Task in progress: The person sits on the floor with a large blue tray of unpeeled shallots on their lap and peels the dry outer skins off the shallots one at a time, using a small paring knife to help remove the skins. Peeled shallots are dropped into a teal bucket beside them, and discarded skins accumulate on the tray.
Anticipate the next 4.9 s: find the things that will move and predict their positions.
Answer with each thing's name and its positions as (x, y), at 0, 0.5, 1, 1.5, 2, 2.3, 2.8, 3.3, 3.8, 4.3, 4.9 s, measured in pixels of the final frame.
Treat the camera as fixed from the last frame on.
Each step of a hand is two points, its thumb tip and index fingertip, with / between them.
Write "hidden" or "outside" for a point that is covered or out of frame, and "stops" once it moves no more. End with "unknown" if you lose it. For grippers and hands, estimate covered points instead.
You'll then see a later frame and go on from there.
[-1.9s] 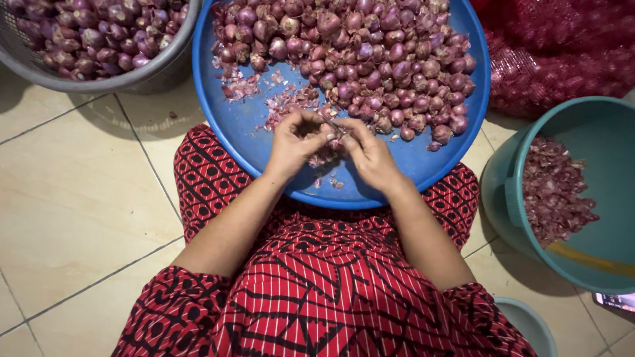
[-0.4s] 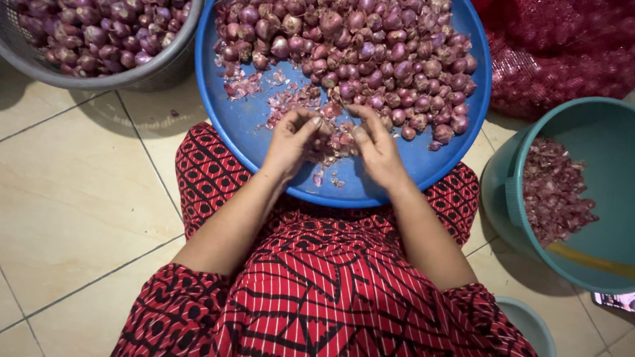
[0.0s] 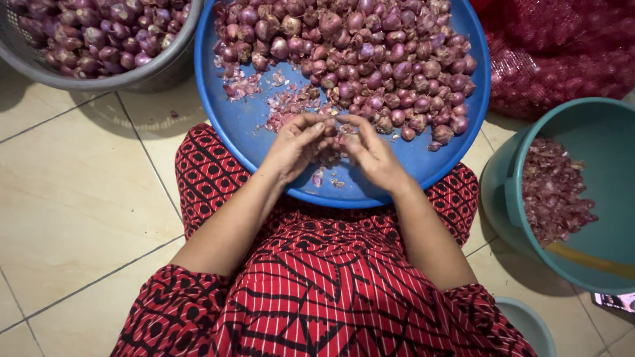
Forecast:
small paring knife: (343, 126) (350, 124) (360, 122) (346, 130) (343, 131) (345, 130) (349, 137) (347, 134) (355, 131) (356, 117) (345, 127)
small pink shallot: hidden hidden hidden hidden hidden hidden hidden hidden hidden (326, 114) (331, 126)
left hand: (319, 126)/(325, 120) (325, 133)/(323, 118) (322, 129)/(317, 116) (325, 129)/(323, 122) (330, 134)/(324, 128) (334, 142)/(330, 132) (330, 142)/(329, 124) (329, 135)/(329, 124) (265, 60)/(263, 45) (319, 114)/(320, 107) (331, 130)/(330, 121)
right hand: (348, 140)/(341, 120) (357, 137)/(348, 118) (356, 133)/(351, 113) (350, 139)/(342, 123) (346, 139)/(342, 125) (350, 136)/(346, 122) (356, 147)/(347, 126) (356, 144)/(347, 124) (360, 133)/(352, 119) (344, 134)/(345, 116) (351, 142)/(347, 119)

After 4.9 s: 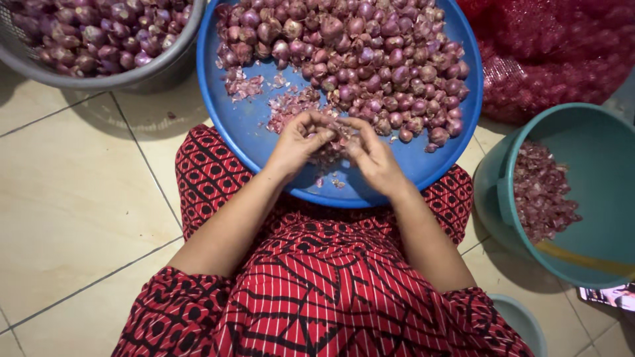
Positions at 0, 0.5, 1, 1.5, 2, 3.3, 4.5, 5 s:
small paring knife: (344, 130) (343, 133) (334, 131) (347, 135) (348, 134) (354, 127) (365, 120) (365, 108)
small pink shallot: (330, 129) (333, 132) (333, 139) (335, 133) (335, 136) (336, 147) hidden hidden
left hand: (331, 133)/(329, 125) (332, 136)/(329, 129) (335, 145)/(326, 139) (333, 138)/(332, 129) (333, 140)/(331, 130) (332, 146)/(333, 137) (276, 85)/(288, 56) (295, 104)/(295, 87)
right hand: (350, 145)/(347, 122) (349, 143)/(344, 127) (345, 144)/(343, 135) (352, 147)/(345, 129) (356, 143)/(345, 129) (346, 135)/(347, 136) (357, 134)/(351, 127) (342, 129)/(346, 108)

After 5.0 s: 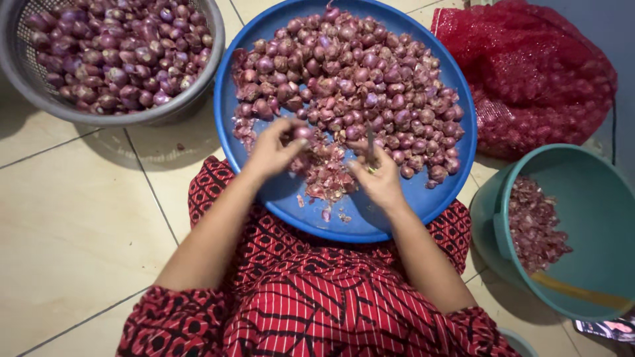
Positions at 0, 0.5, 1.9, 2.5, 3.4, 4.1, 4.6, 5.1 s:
small paring knife: (370, 146) (363, 161) (374, 167) (375, 168) (384, 174) (367, 170) (362, 166) (367, 167)
round pink-purple shallot: (302, 134) (338, 164) (358, 164) (356, 164) (364, 183) (356, 178) (317, 178) (317, 178)
left hand: (304, 141)/(304, 125) (339, 174)/(340, 157) (361, 173)/(355, 155) (350, 163)/(356, 155) (356, 177)/(361, 172) (349, 172)/(350, 167) (303, 137)/(297, 131) (294, 130)/(297, 120)
right hand: (349, 165)/(352, 146) (349, 163)/(349, 155) (370, 171)/(371, 166) (382, 177)/(377, 157) (373, 175)/(373, 173) (374, 183)/(367, 172) (370, 177)/(363, 167) (361, 175)/(359, 163)

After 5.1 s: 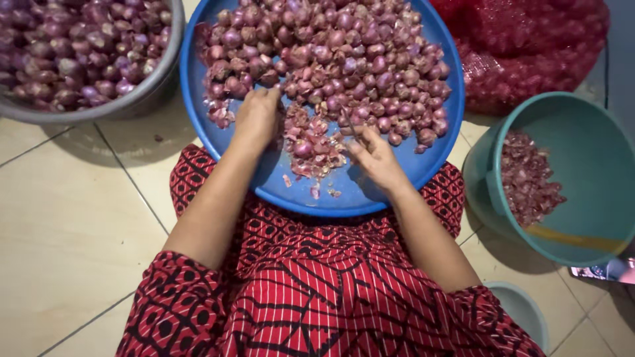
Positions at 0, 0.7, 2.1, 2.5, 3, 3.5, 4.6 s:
small paring knife: (355, 136) (403, 127) (506, 189) (505, 198) (514, 186) (503, 183) (523, 188)
small purple shallot: hidden (390, 124) (495, 182) (488, 184) (492, 175) (490, 175) (496, 178)
left hand: (276, 105)/(278, 94) (385, 125)/(384, 114) (495, 183)/(491, 175) (489, 183)/(491, 179) (493, 174)/(495, 169) (490, 174)/(491, 167) (492, 177)/(503, 171)
right hand: (349, 145)/(347, 132) (405, 140)/(403, 121) (504, 192)/(506, 184) (498, 191)/(503, 188) (511, 194)/(514, 183) (496, 191)/(507, 180) (521, 193)/(522, 187)

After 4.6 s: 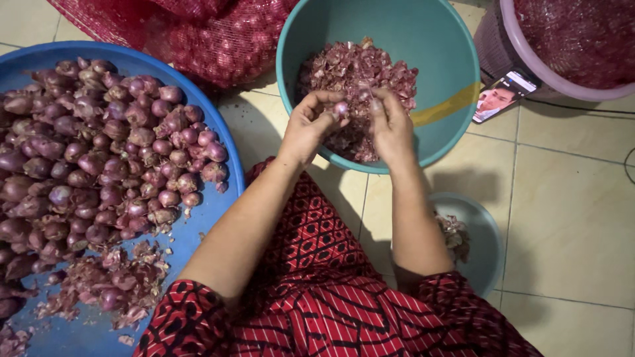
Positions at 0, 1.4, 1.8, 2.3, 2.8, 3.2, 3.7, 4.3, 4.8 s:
small paring knife: (369, 97) (348, 112) (344, 111) (286, 142) (225, 174) (174, 201) (165, 201) (140, 177) (142, 218)
round pink-purple shallot: (112, 298) (112, 298) (112, 298) (112, 298) (112, 298) (117, 289) (123, 278) (119, 254) (111, 250)
small purple shallot: (340, 110) (337, 119) (335, 115) hidden hidden hidden hidden hidden (126, 240)
left hand: (336, 113)/(340, 99) (341, 123)/(332, 117) (331, 116)/(329, 111) (348, 124)/(346, 121) (171, 184)/(172, 175) (141, 240)/(136, 232) (148, 265)/(117, 253) (150, 235)/(132, 214) (144, 227)/(127, 212)
right hand: (371, 106)/(369, 96) (347, 117)/(346, 112) (346, 121)/(341, 105) (366, 106)/(364, 101) (310, 100)/(306, 91) (172, 217)/(163, 208) (166, 217)/(159, 202) (146, 208)/(141, 196) (159, 228)/(132, 208)

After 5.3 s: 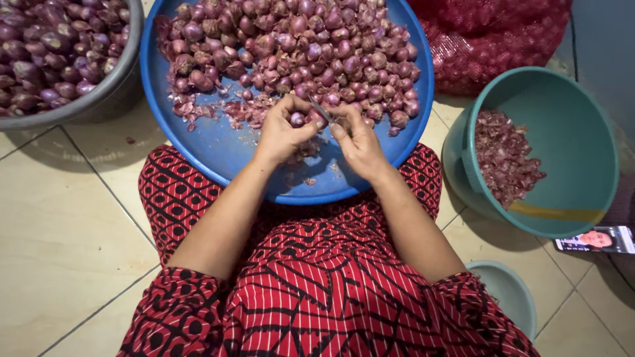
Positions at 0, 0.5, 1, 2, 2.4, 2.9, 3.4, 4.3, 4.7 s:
small paring knife: (323, 113) (338, 110) (346, 130) (339, 121) (339, 121) (339, 120) (349, 114) (312, 121) (306, 117)
round pink-purple shallot: (316, 118) (329, 125) (320, 122) (316, 122) (316, 118) (316, 122) (216, 75) hidden hidden
small purple shallot: (297, 119) (313, 127) (299, 126) (296, 130) (296, 127) (297, 128) hidden hidden hidden
left hand: (319, 123)/(312, 113) (334, 138)/(324, 113) (326, 135)/(318, 111) (318, 130)/(313, 111) (317, 129)/(310, 106) (320, 135)/(309, 111) (233, 78)/(216, 65) (277, 117)/(273, 113) (290, 121)/(287, 114)
right hand: (333, 126)/(332, 112) (333, 126)/(334, 115) (348, 125)/(337, 111) (344, 128)/(336, 114) (340, 131)/(333, 114) (342, 130)/(335, 111) (350, 117)/(343, 106) (300, 129)/(301, 116) (314, 129)/(305, 112)

